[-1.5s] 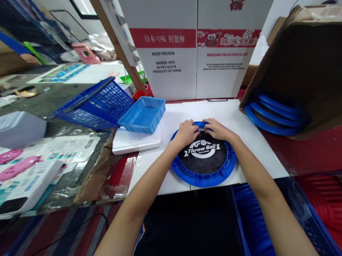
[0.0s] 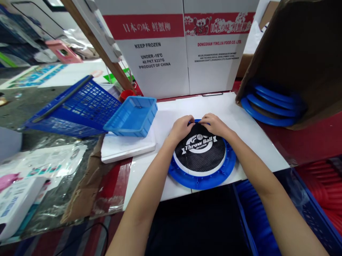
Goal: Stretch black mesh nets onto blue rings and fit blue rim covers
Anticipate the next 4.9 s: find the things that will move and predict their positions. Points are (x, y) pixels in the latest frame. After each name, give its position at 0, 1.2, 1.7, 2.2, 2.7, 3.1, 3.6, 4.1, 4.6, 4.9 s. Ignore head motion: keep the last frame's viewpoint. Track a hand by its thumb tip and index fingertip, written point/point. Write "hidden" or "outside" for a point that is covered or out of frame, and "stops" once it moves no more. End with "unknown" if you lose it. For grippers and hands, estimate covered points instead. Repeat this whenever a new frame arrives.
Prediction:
left hand: (193, 124)/(194, 124) (192, 123)/(196, 124) (192, 124)/(196, 123) (191, 123)/(197, 123) (201, 166)/(203, 157) (198, 154)/(201, 158) (198, 159)/(198, 162) (195, 162)/(197, 163) (198, 166)/(198, 163) (197, 168)/(200, 168)
right hand: (201, 123)/(195, 125) (202, 123)/(195, 125) (203, 125)/(197, 125) (202, 123)/(196, 124) (201, 124)/(196, 123) (202, 126)/(196, 121) (201, 158)/(198, 161) (202, 159)/(199, 160) (199, 163)/(200, 167) (202, 165)/(199, 169)

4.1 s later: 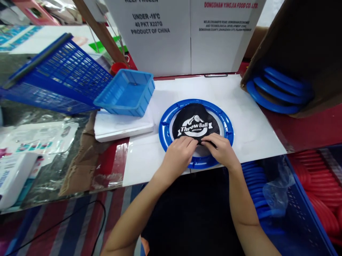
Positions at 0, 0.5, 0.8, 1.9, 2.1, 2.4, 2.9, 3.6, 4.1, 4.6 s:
blue plastic ring: (196, 133) (196, 135) (196, 135) (199, 137) (199, 138) (200, 138) (206, 147) (203, 164) stops
black Throw Ball mesh net: (196, 127) (196, 130) (195, 131) (200, 135) (200, 135) (199, 135) (203, 142) (199, 154) stops
left hand: (195, 145)/(197, 145) (197, 148)/(198, 145) (197, 150)/(199, 150) (198, 164)/(199, 167) (198, 163)/(199, 166) (196, 163)/(198, 168) (186, 147)/(188, 134) (193, 136)/(193, 135) (193, 128)/(192, 128) (190, 125)/(191, 127)
right hand: (202, 142)/(199, 143) (199, 145)/(200, 150) (202, 147)/(199, 151) (207, 165)/(203, 169) (207, 164)/(203, 167) (206, 166)/(203, 168) (194, 180)/(195, 181) (197, 130)/(195, 133) (197, 126)/(195, 130) (199, 123)/(194, 127)

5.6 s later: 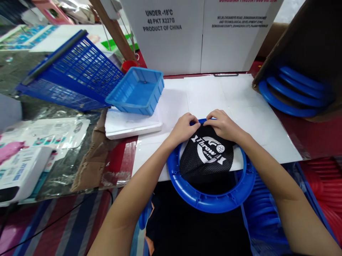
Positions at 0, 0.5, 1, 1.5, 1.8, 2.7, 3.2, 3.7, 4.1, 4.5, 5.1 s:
blue plastic ring: (211, 165) (211, 164) (210, 149) (209, 140) (198, 165) (198, 168) (200, 167) (199, 167) (201, 151) (202, 157) (203, 158)
black Throw Ball mesh net: (207, 153) (207, 152) (208, 143) (207, 136) (195, 161) (198, 162) (199, 161) (198, 160) (201, 144) (201, 152) (203, 153)
left hand: (198, 123)/(199, 126) (198, 123)/(199, 125) (190, 124)/(189, 120) (190, 145)/(180, 144) (203, 138)/(202, 133) (198, 127)/(197, 128) (197, 127)/(200, 129) (198, 126)/(202, 128) (191, 128)/(191, 125) (196, 137)/(191, 128) (188, 129)/(187, 129)
right hand: (210, 123)/(202, 127) (210, 123)/(202, 127) (225, 113)/(223, 112) (218, 126)/(220, 125) (207, 135)/(208, 135) (205, 125)/(202, 126) (206, 124)/(201, 126) (205, 124)/(200, 126) (217, 118)/(212, 120) (207, 129)/(202, 125) (208, 129)/(209, 127)

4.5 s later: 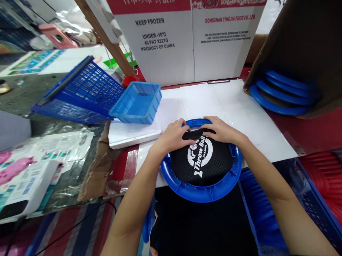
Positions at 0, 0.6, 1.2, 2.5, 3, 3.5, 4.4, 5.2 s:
blue plastic ring: (201, 160) (202, 161) (202, 161) (201, 161) (199, 160) (199, 161) (200, 163) (204, 170)
black Throw Ball mesh net: (200, 155) (202, 156) (201, 155) (201, 155) (199, 155) (198, 155) (199, 157) (203, 162)
left hand: (194, 141)/(189, 133) (186, 134)/(185, 134) (180, 131)/(182, 131) (177, 130)/(183, 129) (176, 129)/(183, 128) (176, 129)/(182, 128) (191, 139)/(193, 133) (189, 132)/(187, 134)
right hand: (204, 133)/(199, 130) (205, 132)/(205, 131) (205, 129)/(205, 129) (205, 123)/(206, 125) (205, 123)/(206, 125) (205, 124)/(206, 125) (204, 132)/(191, 131) (200, 130)/(200, 131)

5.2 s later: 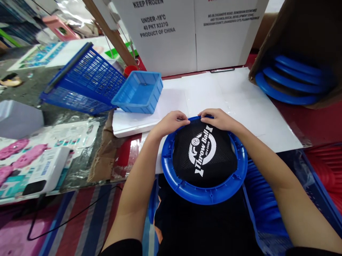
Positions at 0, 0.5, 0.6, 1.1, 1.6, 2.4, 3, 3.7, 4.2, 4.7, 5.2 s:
blue plastic ring: (205, 159) (205, 160) (205, 160) (204, 159) (204, 159) (203, 160) (205, 148) (208, 143) (208, 146) stops
black Throw Ball mesh net: (204, 151) (204, 152) (204, 152) (204, 152) (204, 152) (203, 152) (204, 142) (205, 138) (205, 141) stops
left hand: (190, 121)/(188, 124) (191, 121)/(188, 125) (191, 121)/(188, 125) (191, 121)/(189, 125) (196, 119)/(197, 121) (194, 121)/(193, 124) (191, 118)/(190, 117) (195, 124)/(194, 119) (190, 120)/(190, 121) (190, 115)/(191, 116) (190, 114)/(192, 110)
right hand: (201, 120)/(202, 121) (202, 119)/(203, 121) (202, 119)/(203, 121) (203, 119)/(203, 122) (203, 119)/(201, 121) (202, 119)/(202, 122) (212, 110)/(211, 111) (209, 125)/(207, 116) (212, 120)/(213, 119) (214, 114)/(216, 114) (214, 114)/(214, 112)

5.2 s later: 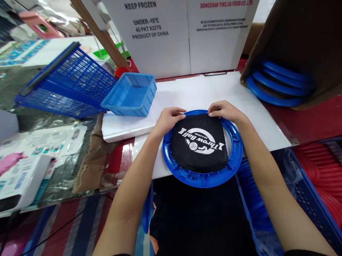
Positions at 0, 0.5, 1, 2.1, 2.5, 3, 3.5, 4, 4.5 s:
blue plastic ring: (203, 149) (201, 149) (201, 149) (202, 149) (202, 151) (202, 155) (203, 161) stops
black Throw Ball mesh net: (199, 143) (198, 143) (198, 143) (198, 143) (199, 146) (199, 149) (200, 155) stops
left hand: (185, 116)/(187, 113) (185, 117)/(185, 115) (184, 117)/(184, 117) (187, 119)/(188, 121) (192, 131)/(195, 122) (194, 128)/(194, 126) (190, 126)/(188, 127) (187, 124)/(188, 126) (187, 123)/(187, 126)
right hand: (209, 116)/(209, 115) (208, 116)/(209, 114) (207, 115)/(209, 113) (214, 114)/(207, 116) (203, 128)/(195, 121) (202, 130)/(199, 125) (202, 133)/(197, 128) (199, 122)/(200, 123) (199, 121)/(199, 122)

